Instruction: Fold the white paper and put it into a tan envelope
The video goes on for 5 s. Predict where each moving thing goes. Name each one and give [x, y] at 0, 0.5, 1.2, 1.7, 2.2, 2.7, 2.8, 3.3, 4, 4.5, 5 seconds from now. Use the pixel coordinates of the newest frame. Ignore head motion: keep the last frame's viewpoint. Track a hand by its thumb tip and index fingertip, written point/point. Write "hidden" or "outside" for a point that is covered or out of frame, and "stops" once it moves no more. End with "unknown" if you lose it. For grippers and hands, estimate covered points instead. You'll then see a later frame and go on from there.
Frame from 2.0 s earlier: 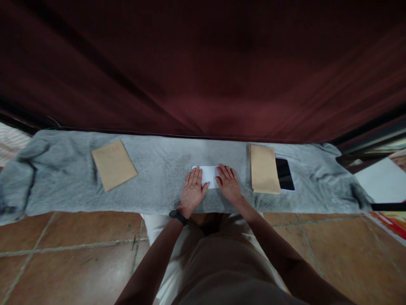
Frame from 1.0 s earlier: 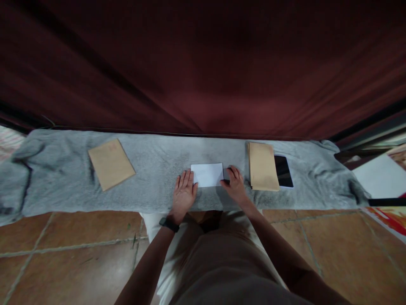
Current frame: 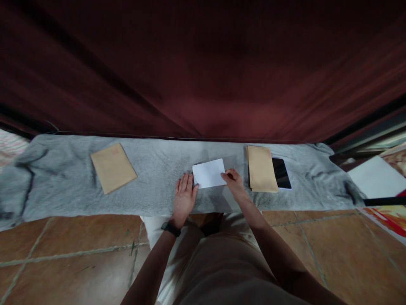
folded white paper: [209, 174] [213, 183] [208, 180] stops
left hand: [197, 187]/[193, 175] [208, 183]/[209, 180] [200, 176]/[200, 176] [199, 176]/[197, 171] [201, 187]/[201, 178] [208, 205]/[202, 189] [205, 206]/[200, 190] [207, 206]/[205, 194] [206, 205]/[205, 192] [205, 202]/[205, 190] [206, 185]/[201, 172]
right hand: [222, 172]/[225, 177] [207, 194]/[203, 192] [219, 190]/[214, 183] [211, 196]/[206, 187] [211, 197]/[206, 189] [213, 199]/[208, 189] [215, 200]/[210, 189] [200, 197]/[194, 190] [197, 181]/[194, 173] [213, 184]/[211, 175] [214, 183]/[215, 173]

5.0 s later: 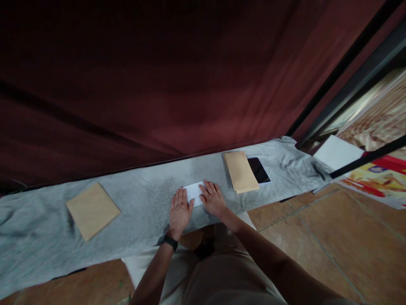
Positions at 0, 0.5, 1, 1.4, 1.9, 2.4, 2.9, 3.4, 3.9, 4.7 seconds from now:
left hand: [192, 200]/[186, 189] [195, 201]/[186, 190] [186, 202]/[184, 193] [201, 216]/[200, 203] [197, 220]/[194, 203] [195, 216]/[194, 202] [189, 200]/[184, 189] [189, 201]/[184, 189] [193, 213]/[190, 199] [194, 203]/[182, 192]
right hand: [201, 196]/[200, 186] [203, 198]/[203, 186] [204, 198]/[203, 187] [204, 198]/[203, 187] [202, 211]/[199, 199] [205, 215]/[199, 204] [205, 211]/[200, 200] [206, 198]/[203, 189] [207, 198]/[203, 189] [200, 202]/[202, 188]

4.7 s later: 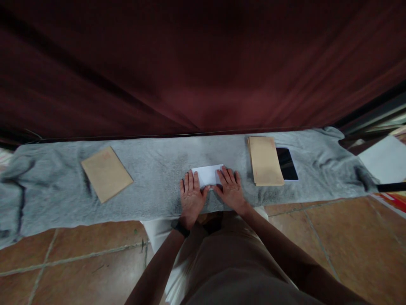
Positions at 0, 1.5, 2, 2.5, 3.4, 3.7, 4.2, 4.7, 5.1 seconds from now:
left hand: [208, 186]/[196, 173] [205, 204]/[205, 193] [202, 196]/[205, 186] [202, 186]/[204, 183] [198, 178]/[199, 179] [197, 178]/[197, 180] [196, 178]/[196, 172] [216, 209]/[214, 192] [212, 211]/[211, 196]
right hand: [214, 187]/[218, 172] [201, 192]/[196, 185] [215, 175]/[210, 167] [216, 172]/[214, 165] [219, 164]/[214, 161] [219, 187]/[213, 179] [222, 194]/[218, 182] [218, 200]/[213, 188] [220, 199]/[214, 188]

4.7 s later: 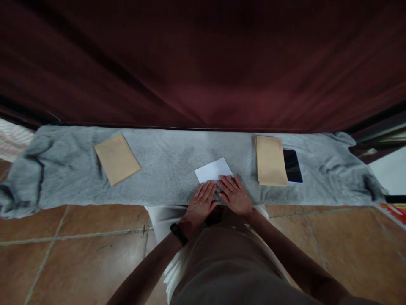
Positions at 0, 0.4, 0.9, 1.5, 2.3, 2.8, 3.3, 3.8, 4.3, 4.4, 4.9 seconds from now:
folded white paper: [214, 174] [214, 173] [213, 173] [213, 174] [210, 173] [214, 183] [213, 184] [211, 183] [215, 183] [212, 183] [216, 180]
left hand: [217, 202]/[216, 186] [213, 203]/[213, 189] [211, 205]/[212, 190] [208, 196]/[212, 187] [198, 180]/[198, 180] [194, 190]/[206, 186] [195, 193]/[206, 184] [196, 195]/[207, 186] [197, 180]/[199, 185] [197, 180]/[199, 186] [108, 166]/[104, 164]
right hand: [220, 194]/[217, 182] [222, 193]/[217, 182] [230, 188]/[226, 176] [229, 173]/[229, 169] [228, 173]/[222, 171] [235, 176]/[224, 175] [208, 189]/[205, 178] [224, 184]/[223, 172] [233, 188]/[228, 177] [230, 190]/[222, 183] [227, 182]/[226, 181]

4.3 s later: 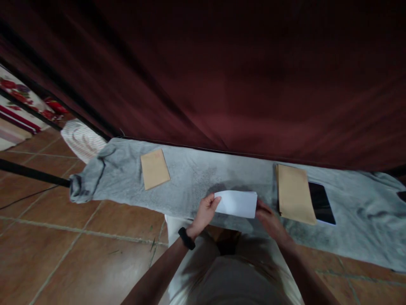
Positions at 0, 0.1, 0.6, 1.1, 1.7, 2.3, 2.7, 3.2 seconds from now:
folded white paper: [235, 203] [232, 204] [236, 202] [239, 197] [248, 194] stops
tan envelope: [155, 169] [155, 169] [155, 168] [162, 169] [214, 194] stops
left hand: [220, 197]/[220, 203] [220, 198]/[219, 204] [150, 173]/[148, 171] [163, 176]/[161, 178] [233, 223]/[231, 226] [213, 210]/[218, 182] stops
right hand: [254, 212]/[248, 200] [251, 213]/[242, 205] [247, 206]/[245, 204] [251, 205]/[247, 203] [261, 207]/[261, 197] [235, 204]/[230, 195] [235, 200]/[232, 198] [232, 196]/[231, 197]

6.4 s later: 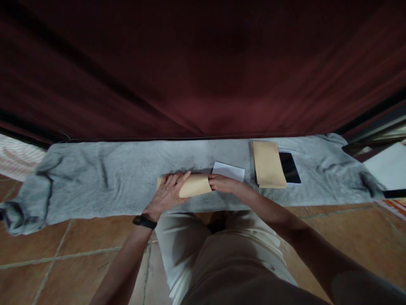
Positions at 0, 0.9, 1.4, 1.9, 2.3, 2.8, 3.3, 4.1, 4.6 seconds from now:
folded white paper: [228, 175] [226, 176] [226, 181] [225, 183] stops
tan envelope: [185, 186] [173, 179] stops
left hand: [186, 196]/[190, 173] [176, 193]/[173, 167] [213, 199]/[217, 182] [222, 203]/[221, 189] [223, 207]/[222, 192] [215, 188]/[213, 178] [213, 185]/[213, 185] [181, 192]/[178, 166] [184, 193]/[180, 166]
right hand: [204, 185]/[198, 180] [229, 175]/[228, 165] [229, 173]/[224, 172] [222, 180]/[216, 174] [227, 194]/[224, 183] [230, 195]/[227, 183] [239, 184]/[241, 172] [235, 186]/[233, 185] [235, 186]/[232, 183]

